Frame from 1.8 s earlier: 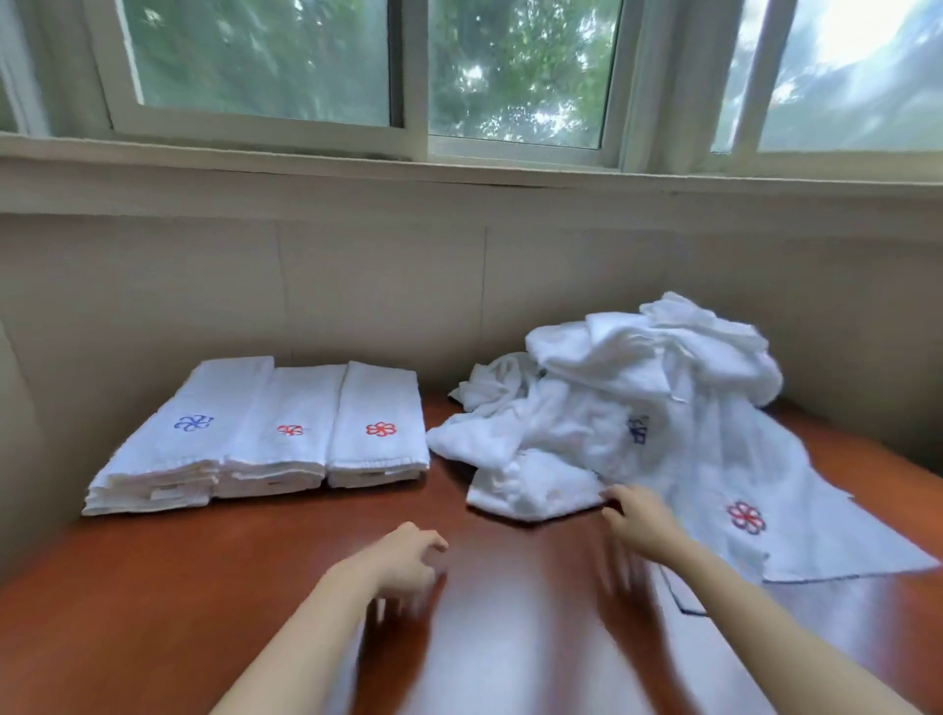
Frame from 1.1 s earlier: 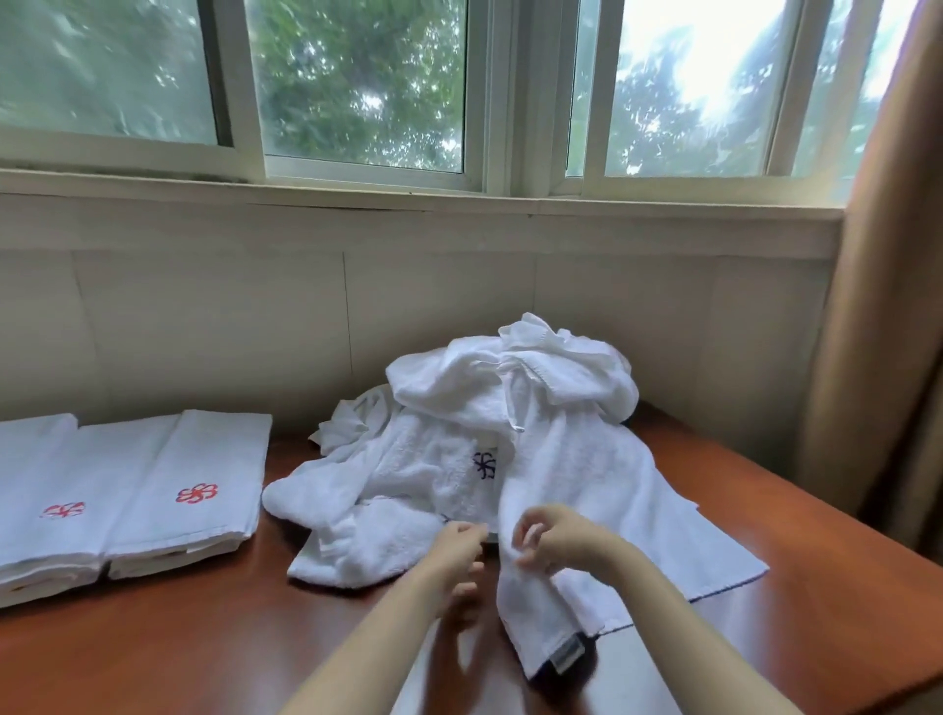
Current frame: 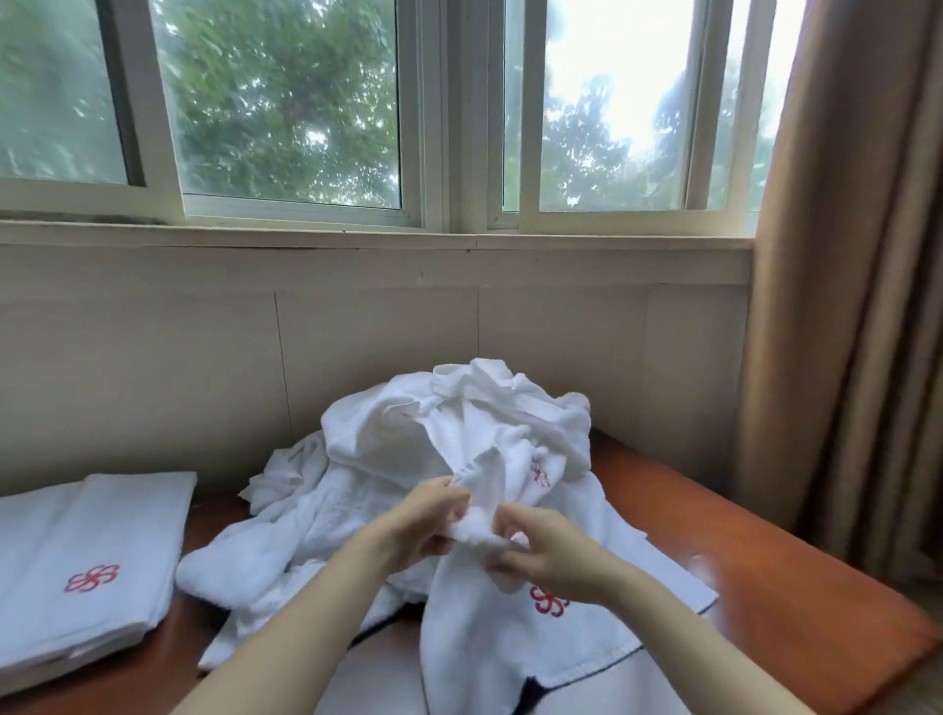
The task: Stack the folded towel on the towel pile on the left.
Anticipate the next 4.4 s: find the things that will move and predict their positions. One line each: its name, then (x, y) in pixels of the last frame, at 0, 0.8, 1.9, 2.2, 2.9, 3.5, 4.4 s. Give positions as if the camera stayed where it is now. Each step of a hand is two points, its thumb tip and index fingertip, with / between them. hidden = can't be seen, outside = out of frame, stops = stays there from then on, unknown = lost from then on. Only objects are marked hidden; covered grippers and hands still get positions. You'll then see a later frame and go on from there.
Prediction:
white towel with red flower: (494, 486) (418, 516) (359, 632) (288, 480) outside outside outside
left hand: (464, 516)/(468, 500) (346, 607)/(335, 614) outside (102, 599)/(137, 538) outside outside unknown
right hand: (486, 557)/(502, 549) (489, 433)/(495, 440) (498, 586)/(495, 571) (382, 340)/(393, 351) outside (369, 641)/(360, 606) outside

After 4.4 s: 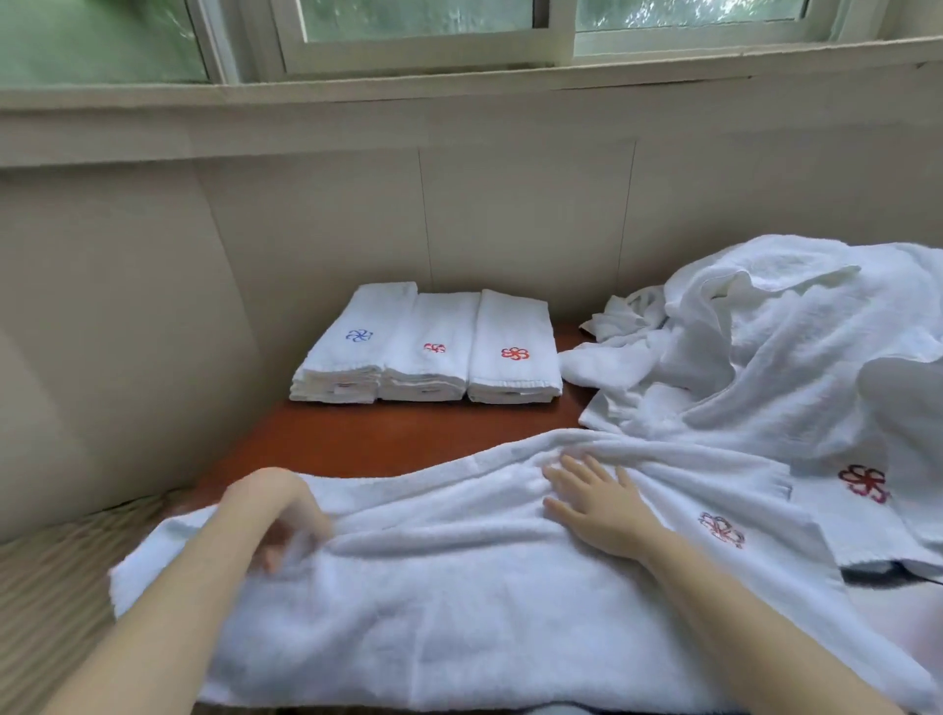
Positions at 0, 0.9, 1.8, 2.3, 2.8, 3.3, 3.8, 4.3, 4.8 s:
white towel with red flower: (486, 582) (463, 520) (463, 562) (455, 567) (462, 564) (511, 534) (524, 552) (487, 555) (468, 548)
left hand: (314, 544)/(286, 560) (304, 387)/(296, 400) (274, 496)/(263, 502) (213, 513)/(201, 486) (428, 494)/(436, 450) (677, 490)/(706, 447) (617, 495)/(623, 470) (447, 523)/(442, 476) (445, 501)/(443, 458)
right hand: (545, 498)/(542, 466) (597, 409)/(592, 407) (608, 505)/(611, 500) (605, 539)/(602, 533) (696, 524)/(683, 501) (745, 504)/(718, 495) (789, 449)/(798, 405) (814, 504)/(810, 475) (765, 452)/(771, 450)

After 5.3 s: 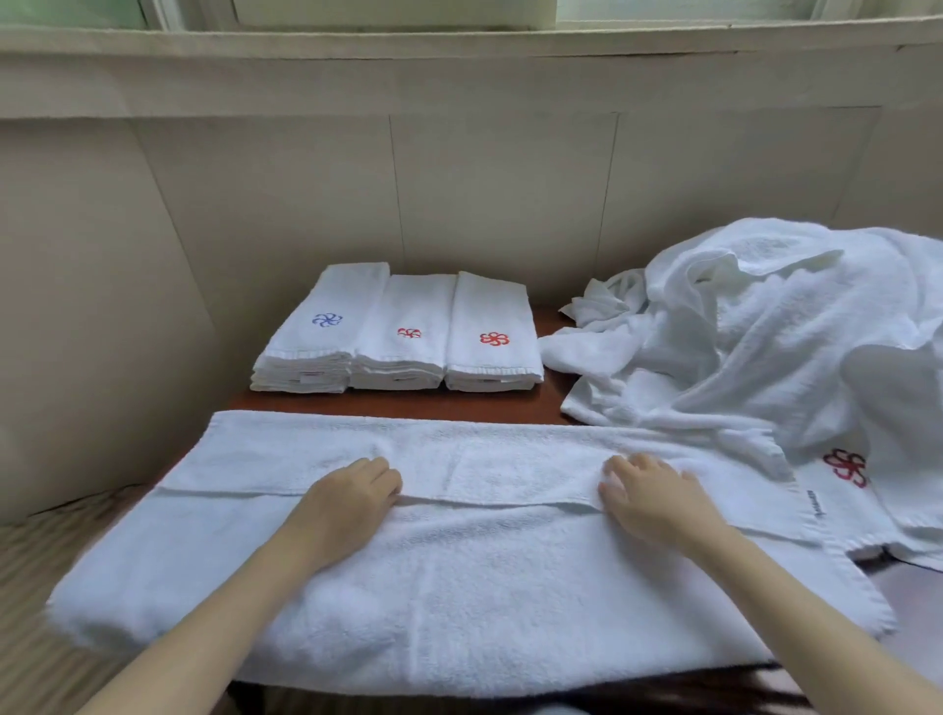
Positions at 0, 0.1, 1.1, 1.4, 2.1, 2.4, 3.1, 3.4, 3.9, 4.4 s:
white towel with red flower: (464, 545) (467, 550) (429, 534) (446, 546) (462, 485) (463, 479) (456, 478) (458, 479) (468, 489) (479, 502)
left hand: (387, 506)/(387, 504) (388, 498)/(387, 501) (278, 442)/(263, 418) outside/(303, 617) (149, 453)/(168, 441) (215, 413)/(210, 420) (203, 413)/(203, 433) (210, 409)/(204, 423) (491, 437)/(481, 427) (488, 452)/(484, 436)
right hand: (606, 479)/(608, 468) (582, 463)/(592, 466) (425, 459)/(435, 451) (368, 666)/(368, 604) (527, 426)/(511, 415) (490, 431)/(503, 420) (489, 415)/(498, 424) (493, 418)/(501, 423) (706, 483)/(695, 465) (793, 488)/(818, 504)

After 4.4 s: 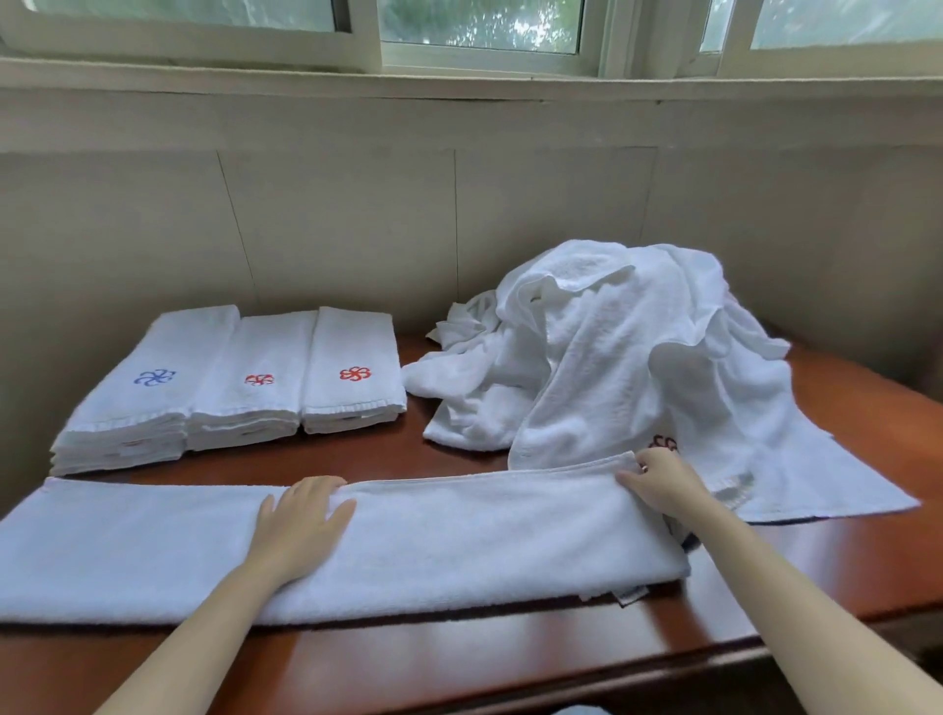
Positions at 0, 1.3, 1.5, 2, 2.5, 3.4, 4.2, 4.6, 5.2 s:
white towel with red flower: (346, 548) (397, 539) (471, 532) (498, 520) (494, 523) (371, 433) (396, 501) (387, 504) (365, 530)
left hand: (347, 495)/(345, 478) (161, 469)/(137, 445) (333, 544)/(335, 482) (370, 529)/(352, 483) (384, 532)/(358, 548) (343, 433)/(334, 402) (327, 492)/(316, 461) (261, 495)/(260, 511) (207, 515)/(183, 536)
right hand: (620, 472)/(637, 483) (408, 448)/(394, 458) (469, 437)/(450, 462) (604, 451)/(622, 417) (657, 501)/(652, 475) (494, 433)/(500, 425) (451, 452)/(457, 423) (501, 450)/(528, 449) (511, 469)/(515, 469)

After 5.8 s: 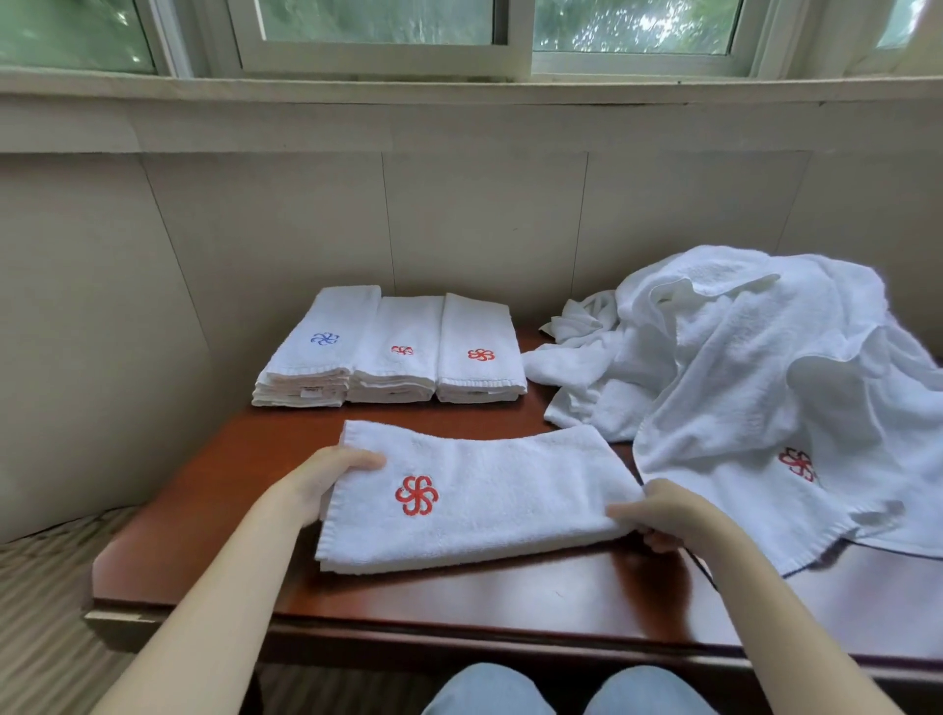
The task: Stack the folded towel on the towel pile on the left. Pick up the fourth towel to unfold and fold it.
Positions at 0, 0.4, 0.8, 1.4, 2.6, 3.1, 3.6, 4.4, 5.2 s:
white towel with red flower: (479, 498) (437, 489) (366, 332) (408, 328) (408, 341) (402, 329) stops
white towel with red flower: (781, 391) (781, 391) (781, 391) (781, 391) (781, 391) (781, 391) (781, 391) (764, 433) (663, 417)
left hand: (389, 469)/(390, 468) (332, 482)/(338, 445) (288, 360)/(287, 343) (365, 338)/(356, 321) (386, 349)/(371, 328) (378, 363)/(362, 342) (443, 455)/(431, 418) (652, 500)/(644, 485) (652, 547)/(651, 460)
right hand: (604, 509)/(622, 518) (547, 425)/(543, 415) (446, 237)/(446, 234) (440, 293)/(431, 276) (380, 302)/(383, 291) (384, 342)/(375, 334) (577, 456)/(566, 437) (697, 533)/(705, 537) (796, 485)/(761, 461)

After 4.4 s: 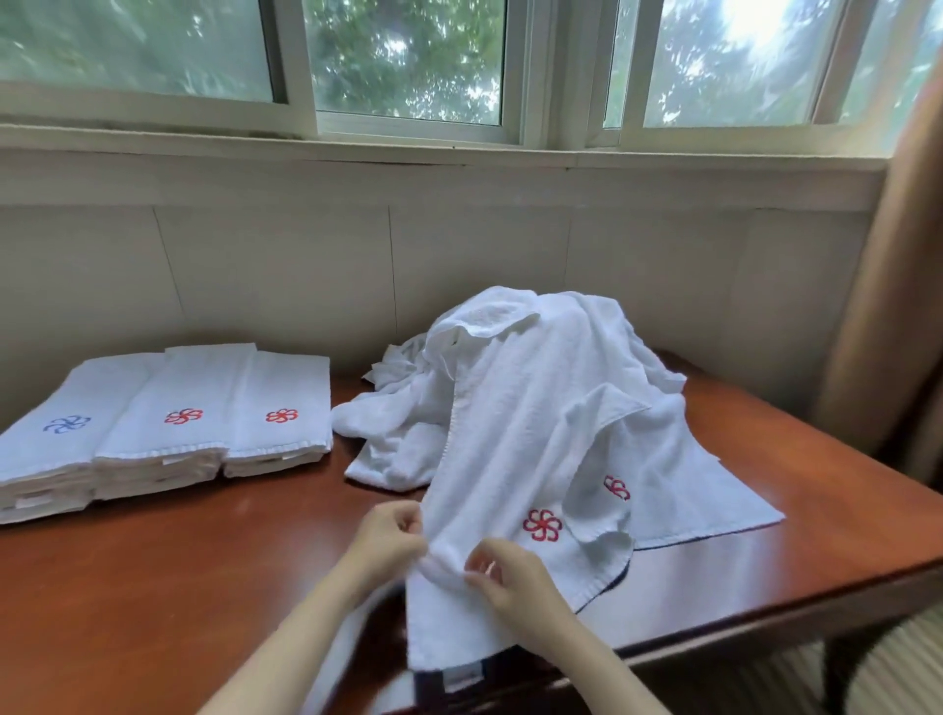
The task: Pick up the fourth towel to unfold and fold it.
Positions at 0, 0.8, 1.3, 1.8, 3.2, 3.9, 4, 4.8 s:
white towel with red flower: (523, 457) (450, 455) (429, 471) (302, 521) (211, 434) (327, 571) (317, 571) (274, 617)
left hand: (417, 549)/(404, 536) (420, 599)/(421, 505) (381, 575)/(390, 577) (50, 653)/(51, 641) outside (159, 569)/(156, 542) (110, 573)/(116, 543) (47, 585)/(46, 579)
right hand: (463, 571)/(466, 575) (547, 502)/(523, 484) (518, 511)/(473, 487) (451, 525)/(427, 481) (500, 244)/(544, 176) (396, 533)/(407, 503) (403, 529)/(414, 501) (333, 516)/(337, 527)

